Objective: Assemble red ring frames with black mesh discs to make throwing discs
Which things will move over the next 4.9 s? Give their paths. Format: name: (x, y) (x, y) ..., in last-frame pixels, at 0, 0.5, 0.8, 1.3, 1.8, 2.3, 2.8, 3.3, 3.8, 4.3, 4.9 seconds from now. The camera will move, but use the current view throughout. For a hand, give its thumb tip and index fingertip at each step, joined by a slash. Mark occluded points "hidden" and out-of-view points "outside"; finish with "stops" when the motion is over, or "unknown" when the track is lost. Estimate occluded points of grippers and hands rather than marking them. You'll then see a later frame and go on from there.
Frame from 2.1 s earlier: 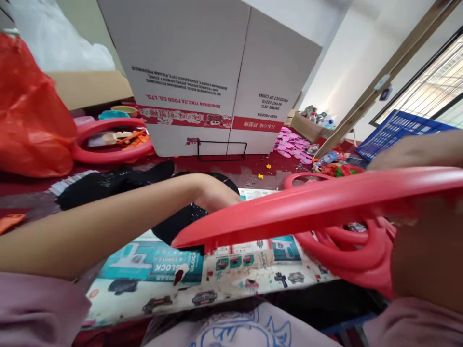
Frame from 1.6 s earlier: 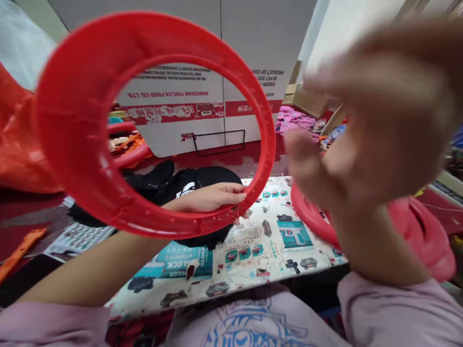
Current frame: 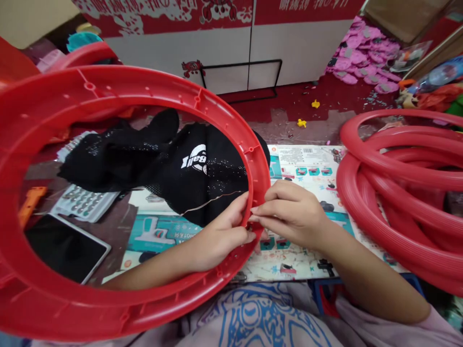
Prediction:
red plastic ring frame: (123, 202) (124, 198) (132, 206) (140, 199) (146, 213) (152, 201) (161, 229) (154, 222) (155, 221) (150, 230) (154, 233)
left hand: (258, 237)/(266, 192) (259, 236)/(264, 207) (257, 240)/(263, 190) (271, 242)/(263, 212) (265, 237)/(256, 186) (267, 256)/(270, 206) (266, 235)/(260, 201) (265, 255)/(266, 217) (272, 266)/(268, 202) (267, 247)/(267, 210) (270, 240)/(269, 213)
right hand: (255, 215)/(254, 215) (255, 218)/(265, 218) (273, 212)/(272, 217) (265, 215)/(266, 218) (276, 209)/(268, 214) (271, 218)/(267, 221) (268, 216)/(265, 216) (274, 213)/(264, 218) (271, 220)/(271, 223) (275, 218)/(272, 222) (270, 216)/(274, 219)

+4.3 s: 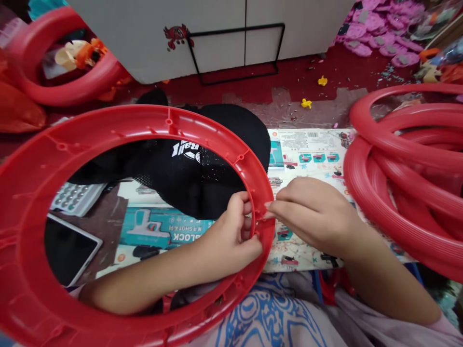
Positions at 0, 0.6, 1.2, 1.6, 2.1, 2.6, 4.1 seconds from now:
red plastic ring frame: (130, 227) (135, 231) (138, 232) (146, 232) (138, 233) (147, 235) (155, 223)
left hand: (267, 240)/(266, 200) (270, 233)/(268, 204) (267, 249)/(271, 217) (272, 257)/(277, 229) (265, 231)/(265, 205) (268, 256)/(275, 225) (282, 262)/(282, 231)
right hand: (275, 209)/(272, 213) (269, 208)/(274, 210) (279, 208)/(278, 220) (273, 217)/(275, 215) (273, 208)/(276, 207) (272, 210)/(268, 211) (277, 214)/(286, 222)

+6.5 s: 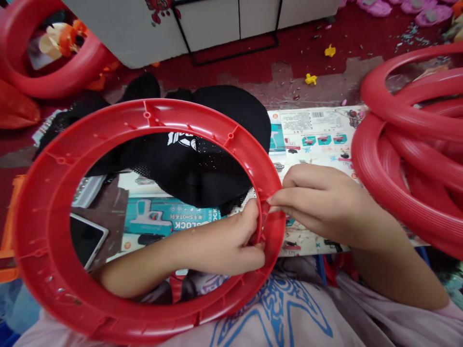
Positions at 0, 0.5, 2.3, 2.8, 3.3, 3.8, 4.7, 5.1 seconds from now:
red plastic ring frame: (149, 222) (153, 220) (153, 224) (153, 233) (153, 234) (152, 228) (153, 226) (149, 226)
left hand: (261, 251)/(271, 221) (271, 262)/(277, 222) (267, 249)/(277, 224) (268, 254)/(271, 230) (266, 255)/(269, 230) (267, 253)/(271, 229) (271, 223)/(270, 196) (266, 240)/(267, 215)
right hand: (279, 200)/(278, 209) (277, 207)/(278, 211) (276, 211)/(279, 212) (280, 217)/(284, 227) (276, 217)/(277, 224) (272, 204)/(274, 211) (276, 208)/(275, 211) (274, 201)/(270, 206)

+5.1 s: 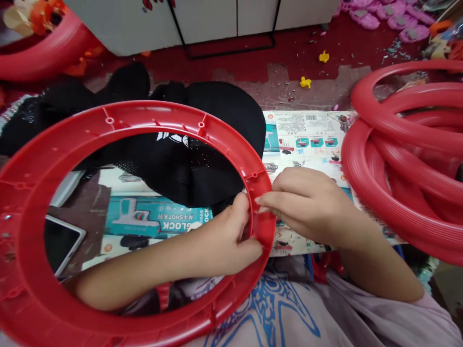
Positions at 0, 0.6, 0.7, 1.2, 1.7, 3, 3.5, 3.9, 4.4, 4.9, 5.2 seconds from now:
red plastic ring frame: (132, 227) (133, 230) (129, 228) (134, 229) (137, 223) (140, 232) (136, 234) (130, 228) (138, 229) (139, 232) (140, 228)
left hand: (258, 240)/(259, 215) (263, 219)/(264, 194) (258, 221)/(261, 197) (261, 242)/(268, 213) (275, 248)/(282, 210) (266, 249)/(271, 201) (267, 215)/(264, 192) (260, 236)/(268, 215) (260, 246)/(264, 225) (268, 218)/(263, 194) (257, 238)/(264, 209)

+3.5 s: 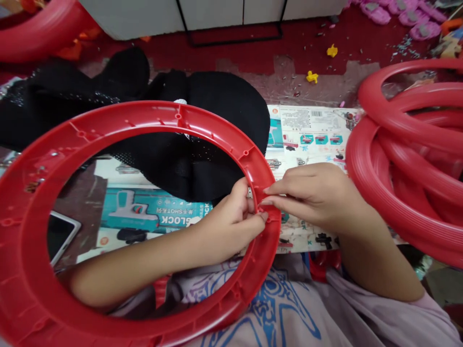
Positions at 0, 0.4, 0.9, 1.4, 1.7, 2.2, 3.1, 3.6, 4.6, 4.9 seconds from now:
red plastic ring frame: (135, 227) (129, 220) (137, 222) (138, 224) (139, 220) (146, 220) (140, 221) (144, 225) (145, 207) (151, 228)
left hand: (271, 211)/(268, 188) (262, 232)/(271, 212) (263, 243)/(267, 221) (271, 214)/(266, 190) (259, 234)/(266, 206) (275, 250)/(276, 217) (264, 235)/(274, 209) (285, 229)/(286, 206) (285, 225)/(282, 210) (270, 211)/(272, 197)
right hand: (268, 198)/(268, 201) (270, 197)/(270, 200) (267, 198)/(267, 199) (271, 193)/(268, 194) (274, 193)/(270, 199) (271, 197)/(272, 204) (280, 194)/(275, 200) (272, 199)/(269, 202) (276, 192)/(274, 197) (278, 186)/(278, 190)

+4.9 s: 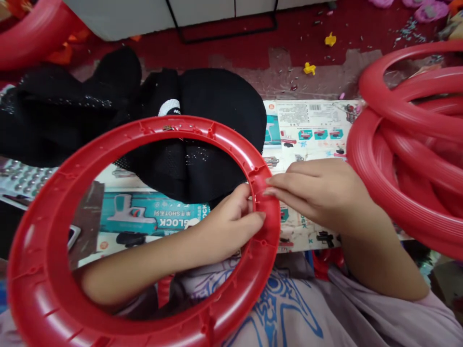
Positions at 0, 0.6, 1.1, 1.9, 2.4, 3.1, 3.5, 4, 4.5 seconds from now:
red plastic ring frame: (144, 235) (132, 226) (131, 228) (136, 231) (132, 230) (138, 231) (136, 228) (143, 233) (127, 227)
left hand: (266, 212)/(269, 197) (261, 243)/(274, 217) (263, 233)/(264, 208) (262, 246)/(263, 224) (262, 250)/(262, 225) (266, 251)/(261, 229) (268, 257)/(267, 229) (276, 222)/(272, 206) (262, 235)/(263, 218)
right hand: (273, 187)/(274, 190) (273, 196)/(276, 206) (274, 193)/(274, 201) (267, 207)/(273, 213) (269, 215)/(268, 222) (268, 212)/(271, 219) (271, 196)/(266, 204) (265, 196)/(268, 205) (268, 196)/(260, 202)

